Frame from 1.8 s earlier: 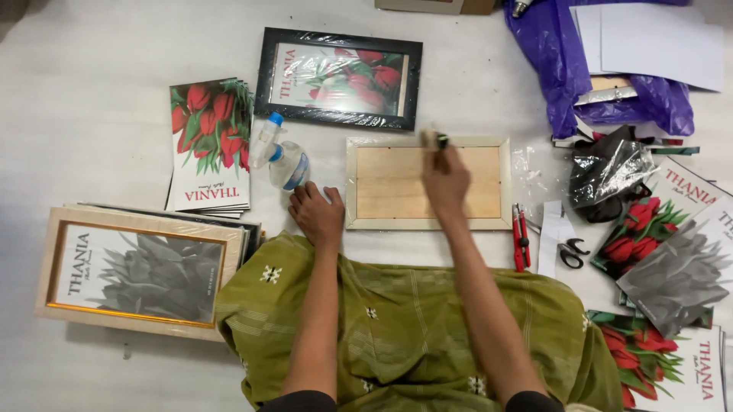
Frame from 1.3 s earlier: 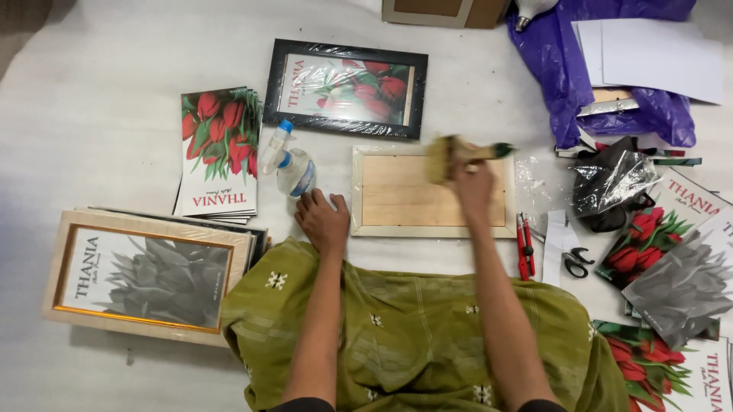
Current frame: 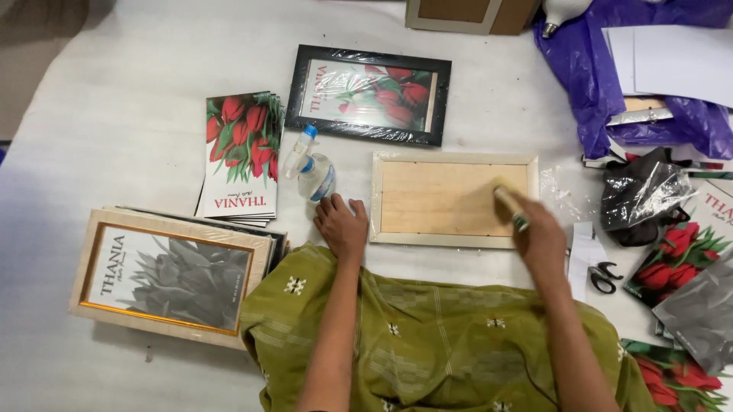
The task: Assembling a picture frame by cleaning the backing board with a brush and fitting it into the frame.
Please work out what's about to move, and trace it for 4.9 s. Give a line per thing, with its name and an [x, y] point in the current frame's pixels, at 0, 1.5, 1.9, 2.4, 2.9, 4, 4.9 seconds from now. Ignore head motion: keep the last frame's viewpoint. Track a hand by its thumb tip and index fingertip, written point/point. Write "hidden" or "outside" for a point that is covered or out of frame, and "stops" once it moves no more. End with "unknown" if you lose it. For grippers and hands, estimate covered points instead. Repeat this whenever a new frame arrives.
wide wooden paintbrush: [510, 203] [539, 217] [534, 218] [431, 244] [405, 224] [434, 170] [503, 267]
right hand: [514, 215]/[506, 194] [524, 224]/[532, 213] [517, 223]/[521, 202] [421, 249]/[415, 241] [398, 234]/[400, 227] [422, 170]/[427, 161] [499, 274]/[491, 267]

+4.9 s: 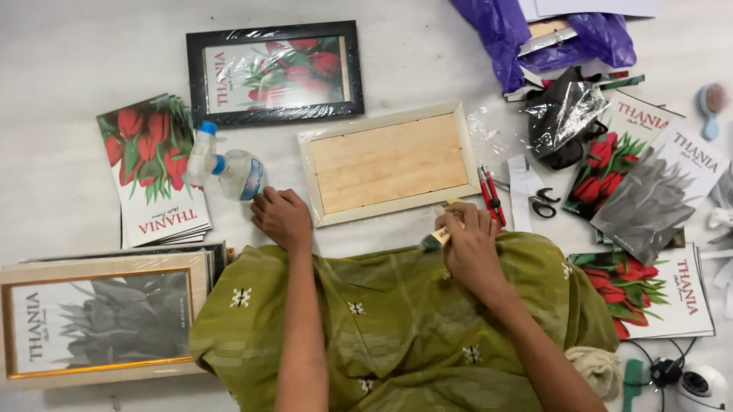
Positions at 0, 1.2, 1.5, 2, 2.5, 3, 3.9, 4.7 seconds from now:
wide wooden paintbrush: [447, 227] [443, 243] stops
clear plastic sheet: [538, 124] [565, 109] [563, 104] [404, 172] [395, 170] [399, 157] [393, 166] [402, 168]
left hand: [281, 193]/[278, 197] [279, 196]/[274, 200] [278, 196]/[274, 202] [277, 199]/[275, 204] [334, 172]/[317, 175] [341, 148]/[342, 147] [335, 164]/[331, 162] [355, 150]/[348, 146]
right hand: [445, 234]/[436, 229] [579, 119]/[583, 119] [566, 117]/[571, 108] [393, 184]/[386, 175] [450, 153]/[458, 131] [440, 148]/[455, 129] [437, 148]/[453, 129] [383, 202]/[390, 144]

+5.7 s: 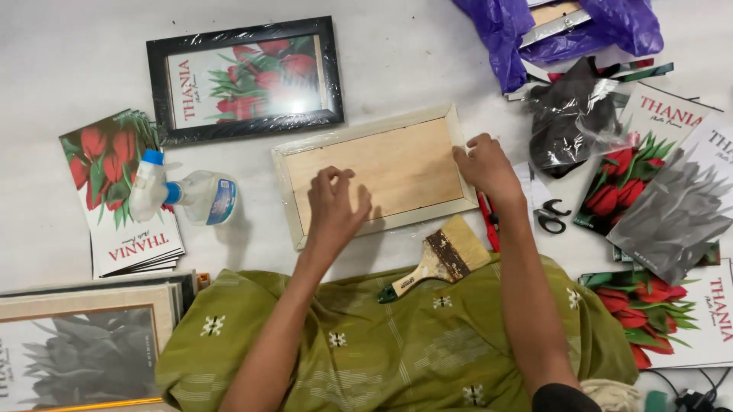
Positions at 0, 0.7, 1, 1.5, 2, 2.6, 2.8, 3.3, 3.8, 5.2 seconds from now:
plywood backing board: [374, 175] [374, 175] [374, 175] [374, 175] [374, 175] [374, 175] [374, 175] [374, 175] [373, 161] [333, 282]
cream picture frame: [374, 176] [373, 170] [380, 168] [379, 161] [380, 161] [376, 156] [373, 156] [363, 157] [364, 158] [371, 172]
left hand: [364, 191]/[353, 175] [394, 227]/[406, 196] [393, 228]/[405, 192] [409, 225]/[405, 179] [464, 200]/[473, 171] [465, 196]/[487, 175] [463, 196]/[483, 177] [452, 197]/[470, 180] [449, 197]/[462, 184] [186, 353]/[177, 314]
right hand: [450, 152]/[467, 150] [441, 143]/[468, 149] [464, 135]/[468, 141] [467, 126]/[458, 134] [458, 118]/[451, 128] [461, 107]/[450, 118] [455, 111]/[446, 121] [447, 120]/[436, 130] [453, 115]/[443, 133] [403, 180]/[390, 184]

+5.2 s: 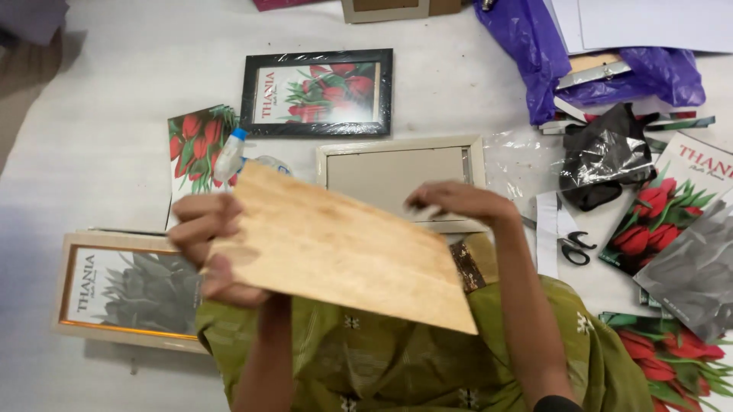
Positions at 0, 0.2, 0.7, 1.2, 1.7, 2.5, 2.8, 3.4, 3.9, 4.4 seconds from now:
clear plastic sheet: [561, 162] [561, 162] [561, 162] [579, 169] [588, 148] [410, 188] [420, 186] stops
plywood backing board: [341, 248] [356, 235] [443, 83] [423, 90] stops
left hand: [225, 256]/[224, 232] [248, 214]/[232, 171] [327, 185]/[325, 181] [345, 195]/[323, 185] [329, 184]/[312, 167] [374, 195]/[371, 195] [380, 192]/[364, 188] [377, 187]/[370, 190] [364, 188]/[352, 184] [360, 183]/[349, 183]
right hand: [420, 192]/[412, 200] [432, 218]/[413, 218] [426, 113]/[435, 107] [565, 170]/[594, 180] [564, 151]/[578, 154] [446, 176]/[447, 168] [453, 200]/[468, 180] [457, 204]/[463, 183] [465, 205]/[466, 188] [499, 210]/[497, 207]

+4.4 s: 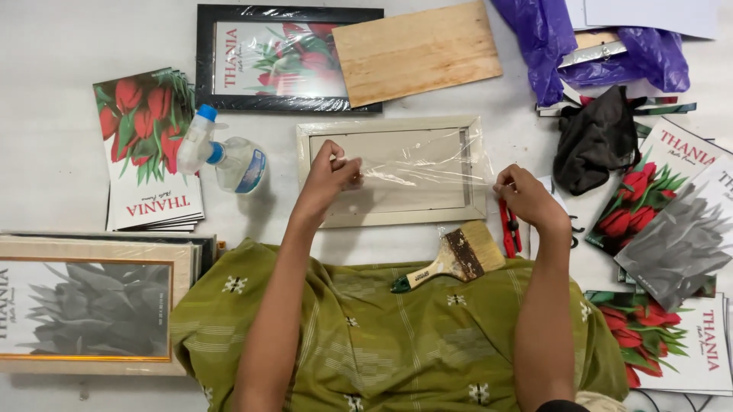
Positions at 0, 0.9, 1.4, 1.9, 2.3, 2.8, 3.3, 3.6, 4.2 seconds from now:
clear plastic sheet: [424, 167] [410, 163] [394, 160] [390, 161] [386, 155] [391, 158] [397, 161] stops
left hand: [361, 160]/[346, 160] [336, 172]/[306, 134] [362, 170]/[360, 145] [343, 157]/[336, 163] [337, 161]/[325, 149] [337, 148]/[335, 154] [348, 144]/[354, 152] [331, 155]/[326, 161] [368, 159]/[362, 163]
right hand: [500, 191]/[498, 187] [482, 178]/[486, 166] [416, 171]/[407, 156] [435, 165]/[420, 152] [430, 168]/[419, 155] [426, 168]/[421, 153] [420, 167]/[419, 149] [419, 164]/[420, 148] [396, 180]/[396, 154]

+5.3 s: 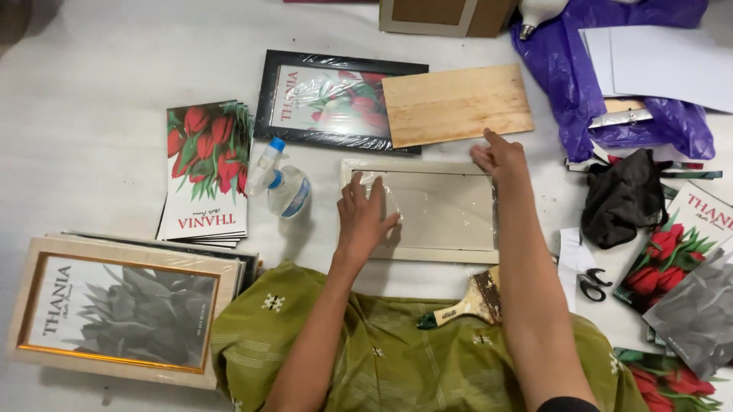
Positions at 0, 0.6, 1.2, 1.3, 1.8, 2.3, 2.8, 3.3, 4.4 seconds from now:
clear plastic sheet: [429, 209] [418, 210] [414, 212] [417, 218] [397, 215] [397, 215] [397, 215] hidden hidden
plywood backing board: [457, 105] [467, 103] [469, 98] [478, 107] [543, 216] [512, 217] [520, 226] [454, 210] [427, 209]
left hand: [397, 217]/[379, 182] [384, 189]/[363, 172] [375, 185]/[358, 171] [373, 182]/[354, 168] [365, 167]/[367, 144] [435, 222]/[422, 207] [449, 232]/[430, 212] [339, 187]/[337, 180] [362, 193]/[336, 167]
right hand: [489, 132]/[504, 147] [478, 124]/[481, 139] [477, 116]/[474, 125] [490, 117]/[489, 123] [570, 238]/[549, 226] [589, 215]/[611, 218] [580, 193]/[591, 212] [522, 214]/[535, 189] [475, 212]/[506, 197]

